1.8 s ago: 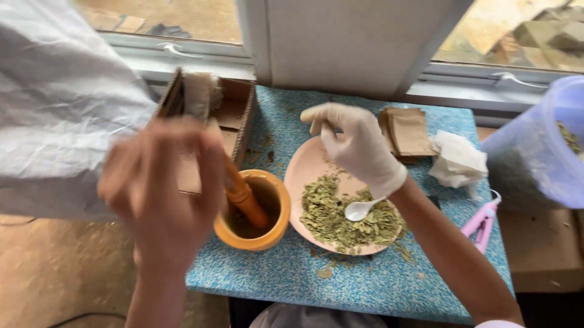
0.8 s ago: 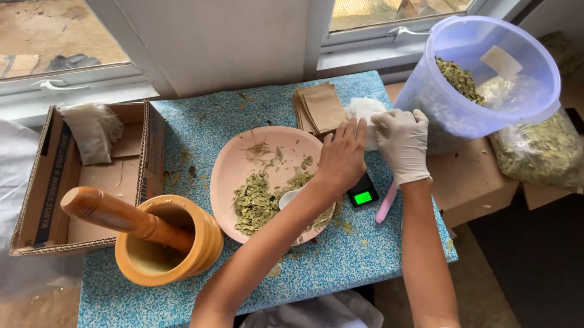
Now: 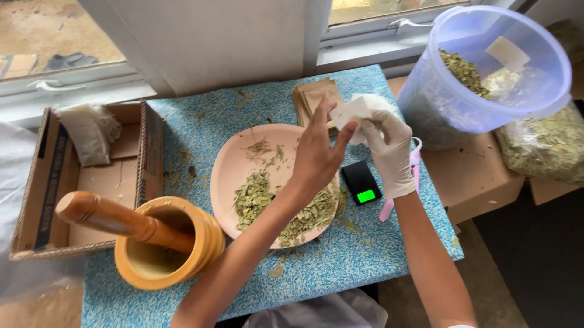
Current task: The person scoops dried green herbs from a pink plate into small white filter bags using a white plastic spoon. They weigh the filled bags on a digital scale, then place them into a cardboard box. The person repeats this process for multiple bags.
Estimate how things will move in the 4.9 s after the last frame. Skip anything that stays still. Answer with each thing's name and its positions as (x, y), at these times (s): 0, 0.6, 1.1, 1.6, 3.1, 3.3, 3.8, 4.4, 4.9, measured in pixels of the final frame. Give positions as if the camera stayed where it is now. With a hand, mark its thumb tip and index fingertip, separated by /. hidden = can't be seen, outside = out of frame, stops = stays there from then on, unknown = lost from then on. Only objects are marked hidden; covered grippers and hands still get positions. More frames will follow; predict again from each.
small white filter bag: (349, 113) (278, 150) (284, 163) (275, 162) (278, 172) (275, 170) (286, 154) (281, 160) (258, 158)
left hand: (354, 124)/(327, 94) (258, 155)/(263, 154) (283, 167)/(279, 172) (275, 162)/(272, 166) (275, 159)/(283, 163) (275, 159)/(283, 162) (297, 172)/(276, 140) (287, 165)/(275, 149) (272, 158)/(251, 145)
right hand: (364, 120)/(363, 117) (289, 147)/(290, 143) (285, 162)/(279, 152) (284, 160)/(286, 147) (285, 170)/(278, 179) (280, 176)/(267, 184) (317, 139)/(282, 153) (311, 141)/(293, 151) (310, 186)/(308, 182)

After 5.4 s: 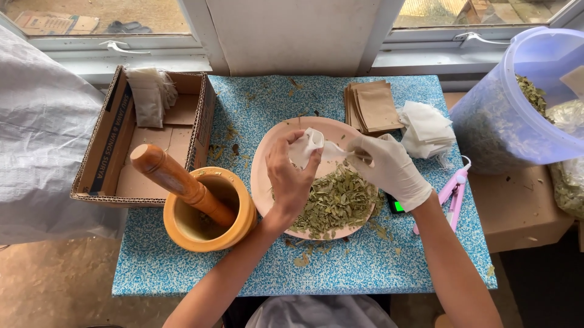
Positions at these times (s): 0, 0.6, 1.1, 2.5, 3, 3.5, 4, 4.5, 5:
white plastic spoon: (339, 152) (316, 155) (335, 174) (349, 167) (369, 149) (372, 142) (357, 151) (366, 155) (356, 157)
small white filter bag: (307, 148) (285, 144) (287, 144) (314, 154) (319, 157) (326, 162) stops
left hand: (320, 149)/(303, 134) (299, 141)/(279, 132) (301, 140)/(281, 133) (322, 159)/(310, 141) (329, 165)/(316, 144) (336, 172)/(323, 151) (336, 171)/(325, 151) stops
right hand: (350, 159)/(347, 151) (332, 158)/(332, 157) (349, 168)/(346, 168) (352, 139)/(349, 153) (399, 117)/(386, 129) (409, 120)/(394, 130) (375, 140)/(366, 148) (389, 151)/(379, 147) (367, 152)/(363, 150)

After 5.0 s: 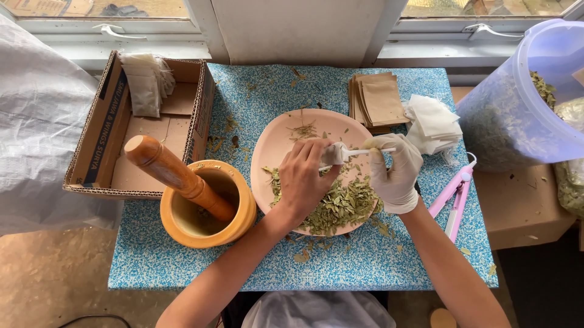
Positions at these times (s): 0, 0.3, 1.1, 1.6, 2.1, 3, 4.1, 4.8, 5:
white plastic spoon: (361, 152) (366, 152) (365, 135) (339, 161) (369, 148) (371, 143) (372, 144) (373, 150) (386, 136)
small white filter bag: (332, 156) (333, 154) (314, 144) (312, 143) (313, 144) (317, 147) (327, 152) stops
left hand: (337, 163)/(331, 146) (338, 162)/(330, 146) (327, 148)/(309, 132) (326, 149)/(307, 130) (329, 149)/(309, 130) (333, 153)/(313, 135) (335, 162)/(326, 140) (332, 160)/(327, 137) (332, 157)/(323, 135)
right hand: (372, 146)/(367, 145) (380, 152)/(372, 144) (397, 114)/(384, 118) (346, 137)/(341, 151) (387, 125)/(378, 134) (399, 116)/(387, 125) (398, 132)/(384, 135) (394, 151)/(385, 141) (423, 136)/(410, 127)

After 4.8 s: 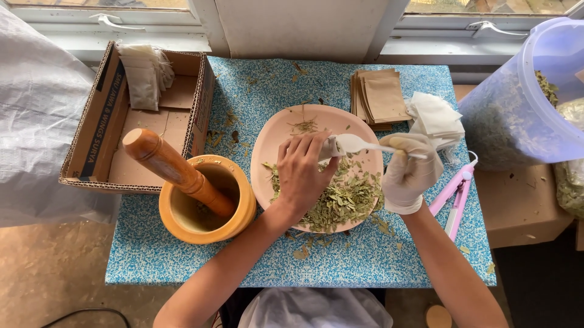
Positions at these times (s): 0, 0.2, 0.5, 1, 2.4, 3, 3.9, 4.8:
white plastic spoon: (378, 148) (392, 134) (355, 153) (356, 154) (377, 142) (380, 134) (370, 145) (359, 149)
small white filter bag: (329, 149) (328, 145) (311, 134) (307, 134) (321, 144) (331, 154) (337, 155) (342, 161)
left hand: (335, 157)/(330, 134) (335, 154)/(326, 131) (324, 139)/(308, 121) (321, 137)/(304, 119) (333, 150)/(319, 130) (339, 164)/(331, 143) (346, 164)/(334, 144) (333, 149)/(333, 150)
right hand: (400, 149)/(390, 139) (430, 135)/(415, 125) (379, 119)/(367, 130) (377, 122)/(366, 131) (404, 113)/(391, 122) (414, 110)/(404, 119) (388, 136)/(380, 137) (353, 138)/(349, 142)

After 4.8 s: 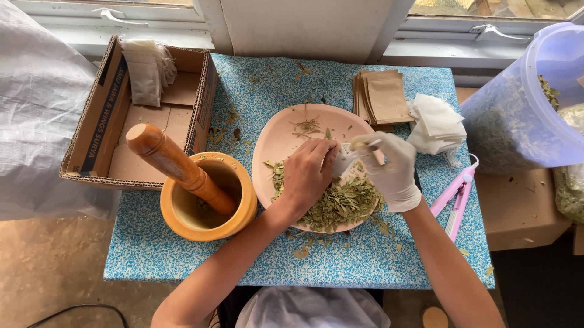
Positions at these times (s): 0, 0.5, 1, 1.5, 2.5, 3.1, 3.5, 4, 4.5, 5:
white plastic spoon: (362, 149) (374, 148) (375, 138) (373, 142) (341, 166) (365, 149) (354, 159) (335, 170) (371, 152) (401, 132)
small white filter bag: (344, 160) (347, 162) (344, 148) (343, 148) (323, 137) (322, 137) (323, 136) (323, 138) (325, 139) (337, 153)
left hand: (335, 148)/(335, 149) (336, 148)/(336, 151) (359, 165)/(341, 127) (344, 155)/(341, 133) (332, 145)/(316, 121) (331, 145)/(314, 122) (332, 145)/(315, 122) (332, 145)/(315, 122) (333, 148)/(318, 125) (342, 164)/(336, 139)
right hand: (356, 138)/(352, 141) (392, 140)/(379, 139) (397, 126)/(384, 128) (388, 132)/(380, 132) (344, 137)/(345, 156) (387, 117)/(375, 133) (360, 124)/(361, 145) (335, 146)/(337, 160) (389, 115)/(378, 133) (440, 109)/(417, 122)

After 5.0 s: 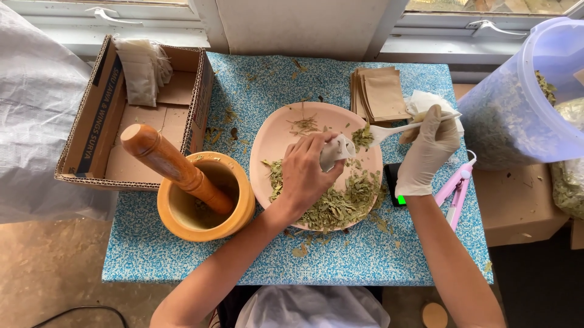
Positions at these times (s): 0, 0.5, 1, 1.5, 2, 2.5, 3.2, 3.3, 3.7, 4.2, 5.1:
white plastic spoon: (400, 129) (375, 147) (377, 148) (356, 155) (383, 152) (359, 150) (338, 162) (334, 169) (328, 184) stops
small white filter bag: (336, 151) (333, 154) (337, 155) (343, 166) (344, 170) (341, 162) (330, 146) (330, 148) (332, 147) (340, 153) (348, 146)
left hand: (340, 162)/(334, 137) (339, 162)/(335, 138) (354, 164)/(337, 138) (339, 148)/(337, 152) (340, 152)/(338, 157) (333, 144)/(333, 149) (308, 133)/(317, 134) (309, 134)/(319, 133) (314, 131)/(323, 133) (349, 155)/(349, 148) (358, 168)/(349, 160)
right hand: (438, 106)/(415, 119) (393, 134)/(386, 143) (399, 138)/(384, 144) (368, 138)/(359, 151) (427, 135)/(399, 144) (391, 130)/(372, 142) (351, 140)/(349, 132) (353, 146)/(358, 147) (355, 144)/(346, 148) (354, 139)/(356, 139) (374, 129)/(371, 130)

